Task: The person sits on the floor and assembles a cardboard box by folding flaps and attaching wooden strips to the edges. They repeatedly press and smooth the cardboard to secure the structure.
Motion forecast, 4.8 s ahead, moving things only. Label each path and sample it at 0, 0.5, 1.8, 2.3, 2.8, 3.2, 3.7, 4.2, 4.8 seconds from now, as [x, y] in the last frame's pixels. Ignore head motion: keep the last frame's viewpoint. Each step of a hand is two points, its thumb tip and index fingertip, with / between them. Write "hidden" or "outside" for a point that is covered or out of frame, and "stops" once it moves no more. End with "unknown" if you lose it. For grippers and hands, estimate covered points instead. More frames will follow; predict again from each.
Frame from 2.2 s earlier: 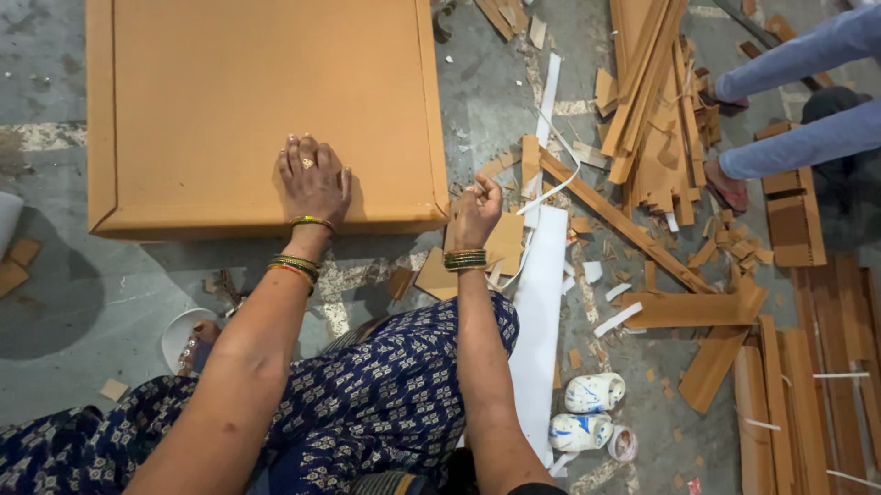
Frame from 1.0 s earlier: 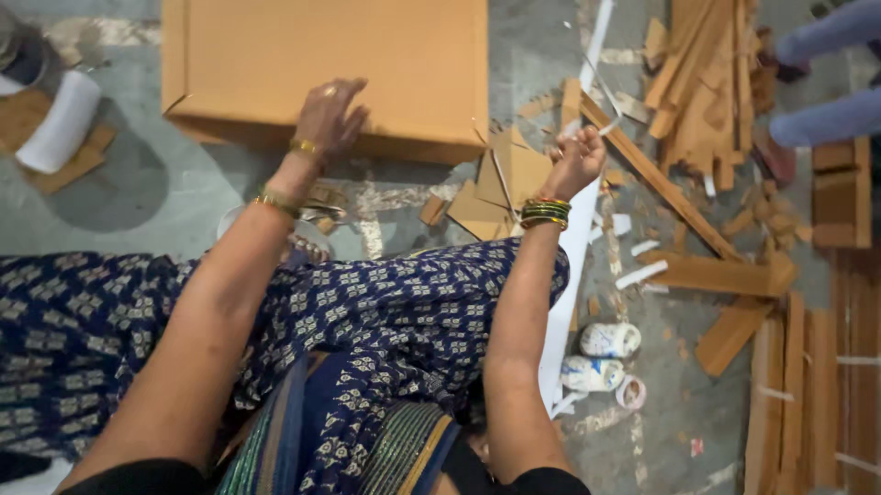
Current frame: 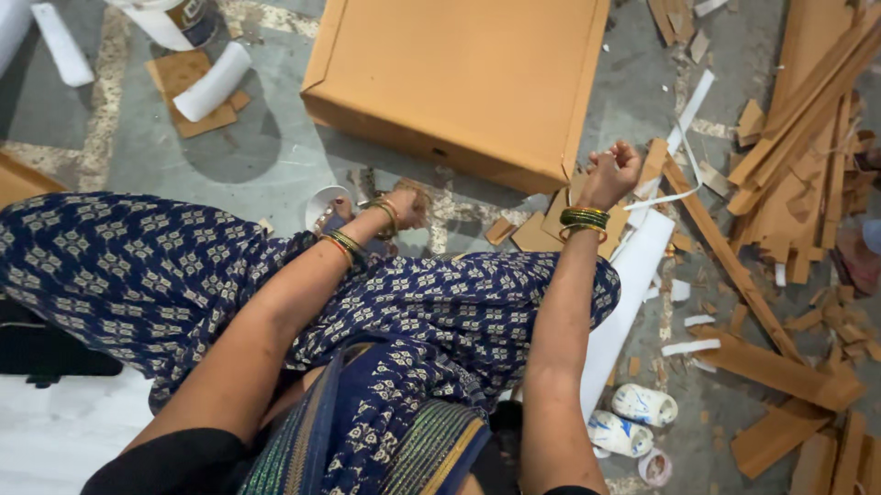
large brown cardboard box: [454, 76] [454, 76] [436, 31] outside [482, 14] outside [463, 19] outside outside
left hand: [421, 222]/[413, 218] [409, 155]/[412, 135] [371, 102]/[376, 70] [371, 97]/[364, 51] [386, 71]/[372, 44] [380, 84]/[367, 57] [355, 98]/[345, 54] [340, 37]/outside [333, 6]/[317, 6]
right hand: [607, 153]/[617, 146] [603, 155]/[612, 145] [512, 125]/[530, 109] [512, 135]/[537, 114] [483, 112]/[510, 87] [470, 121]/[498, 97] [509, 143]/[534, 113] [550, 116]/[578, 105] [580, 124]/[602, 122]

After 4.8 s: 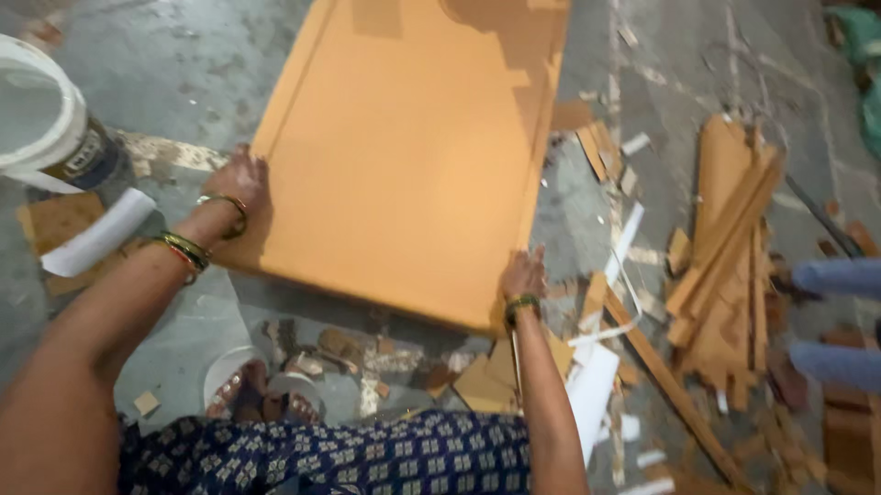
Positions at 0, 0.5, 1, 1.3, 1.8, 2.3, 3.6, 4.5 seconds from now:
large brown cardboard box: [406, 144] [384, 155] [407, 155] [395, 170] [389, 173] [409, 158] [408, 173] [393, 188]
left hand: [260, 159]/[244, 155] [268, 98]/[259, 98] [309, 89]/[294, 63] [283, 175]/[275, 130] [278, 160]/[267, 120] [281, 154]/[277, 125] [296, 122]/[295, 89] [241, 190]/[232, 202]
right hand: [520, 252]/[540, 247] [529, 194]/[559, 196] [540, 146]/[572, 146] [519, 217]/[555, 213] [536, 187]/[568, 193] [547, 121]/[584, 122] [522, 284]/[548, 282] [513, 278]/[546, 281]

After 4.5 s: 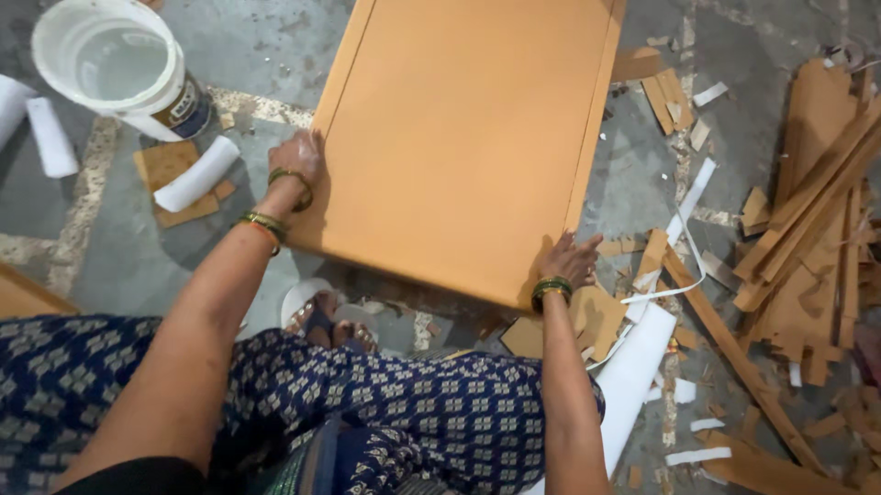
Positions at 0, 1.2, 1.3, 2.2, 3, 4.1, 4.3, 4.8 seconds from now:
large brown cardboard box: [454, 135] [441, 167] [431, 163] [428, 155] [449, 148] [466, 129] [464, 137] [475, 113]
left hand: [317, 132]/[309, 145] [373, 187]/[349, 137] [416, 224]/[411, 173] [424, 258]/[458, 207] [404, 252]/[442, 200] [351, 230]/[369, 203] [352, 242]/[369, 218] [337, 202]/[345, 166]
right hand: [569, 231]/[604, 237] [633, 251]/[629, 241] [631, 248]/[607, 238] [514, 237]/[547, 220] [480, 220]/[511, 194] [391, 212]/[413, 186] [393, 230]/[416, 206] [378, 180]/[405, 149]

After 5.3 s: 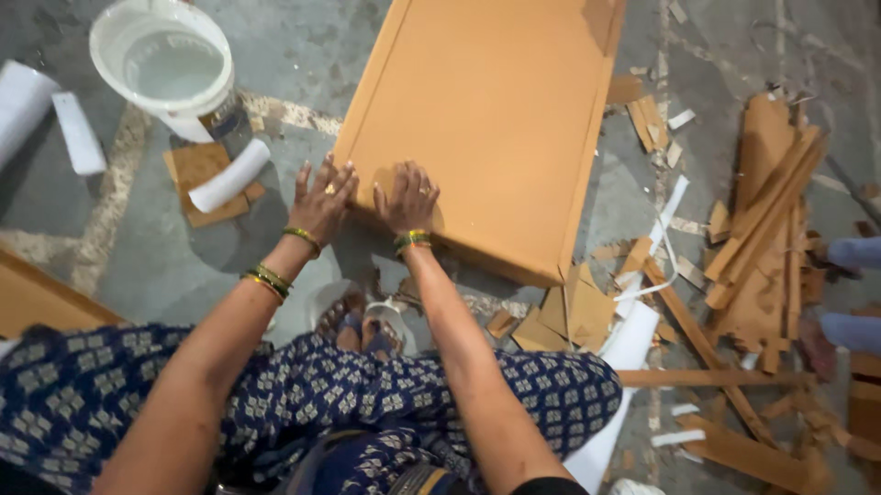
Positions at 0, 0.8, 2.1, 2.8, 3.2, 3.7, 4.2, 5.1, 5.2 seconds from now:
large brown cardboard box: [482, 121] [466, 126] [468, 124] [477, 113] [478, 90] [488, 102] [491, 76] [474, 88] [474, 86]
left hand: [344, 206]/[353, 176] [361, 217]/[356, 192] [323, 192]/[319, 194] [328, 188]/[326, 163] [329, 186]/[318, 142] [338, 184]/[339, 143] [332, 188]/[339, 157] [366, 198]/[368, 190] [368, 194]/[370, 190]
right hand: [381, 187]/[403, 164] [447, 201]/[468, 184] [538, 225]/[565, 218] [542, 226]/[569, 220] [544, 225]/[577, 220] [544, 224]/[571, 217] [511, 221]/[535, 210] [544, 225]/[573, 223] [543, 225]/[570, 223]

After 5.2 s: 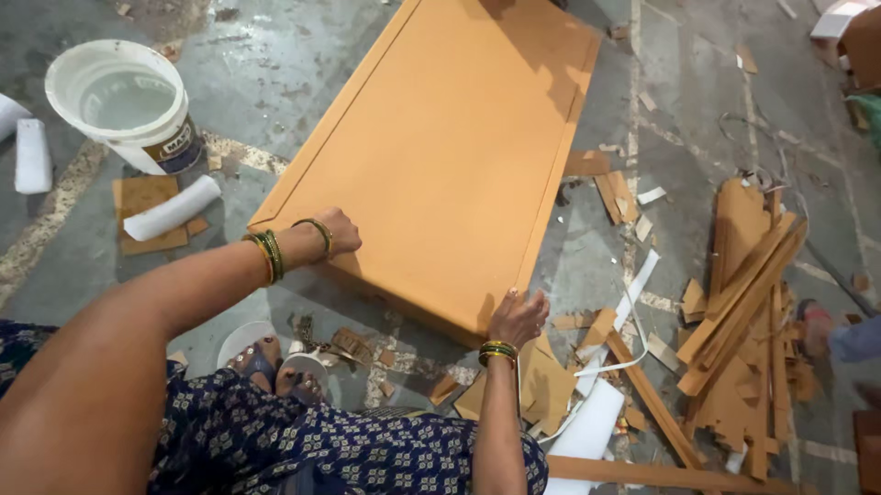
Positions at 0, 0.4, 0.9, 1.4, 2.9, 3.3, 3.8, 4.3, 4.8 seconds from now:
large brown cardboard box: [443, 154] [440, 168] [447, 155] [444, 153] [433, 174] [450, 172] [441, 169] [393, 216] [402, 217]
left hand: [331, 248]/[335, 244] [350, 243]/[352, 227] [381, 273]/[390, 249] [404, 269]/[410, 249] [438, 312]/[449, 294] [369, 311]/[407, 259] [331, 287]/[384, 245] [374, 285]/[404, 265] [383, 283]/[411, 264]
right hand: [512, 292]/[541, 292] [502, 284]/[533, 279] [434, 269]/[462, 254] [496, 277]/[525, 270] [472, 281]/[493, 275] [474, 281]/[500, 272] [452, 284]/[474, 275] [450, 289]/[475, 277] [448, 291]/[473, 281]

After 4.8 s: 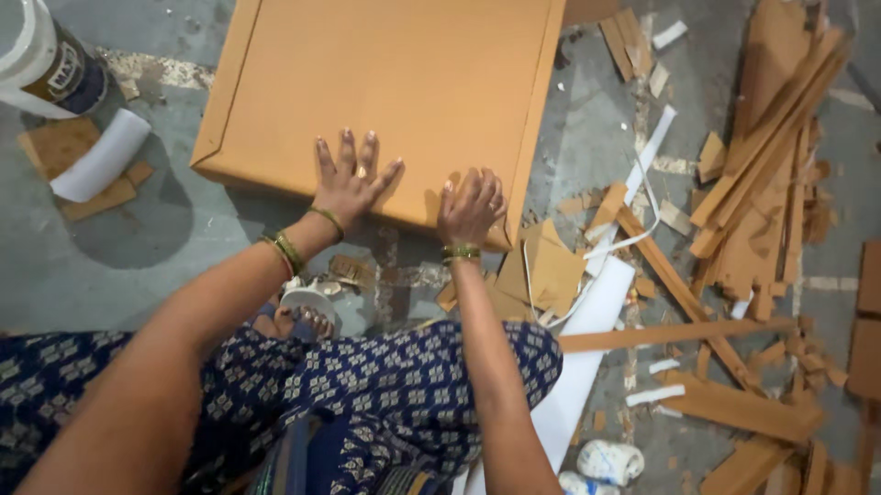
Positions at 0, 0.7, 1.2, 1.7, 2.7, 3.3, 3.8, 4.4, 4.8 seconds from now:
large brown cardboard box: [383, 99] [376, 121] [383, 126] [395, 102] [402, 84] [389, 112] [384, 107] [393, 84] [387, 106]
left hand: [373, 183]/[402, 158] [414, 212]/[428, 179] [374, 212]/[417, 171] [320, 212]/[368, 168] [328, 190]/[358, 155] [414, 221]/[436, 190] [418, 207]/[443, 172] [441, 222]/[460, 186] [407, 208]/[441, 189]
right hand: [448, 184]/[475, 169] [435, 191]/[462, 175] [438, 177]/[466, 160] [420, 190]/[449, 169] [429, 183]/[457, 163] [444, 186]/[459, 171] [448, 172]/[461, 158] [465, 185]/[479, 174] [467, 186]/[481, 173]

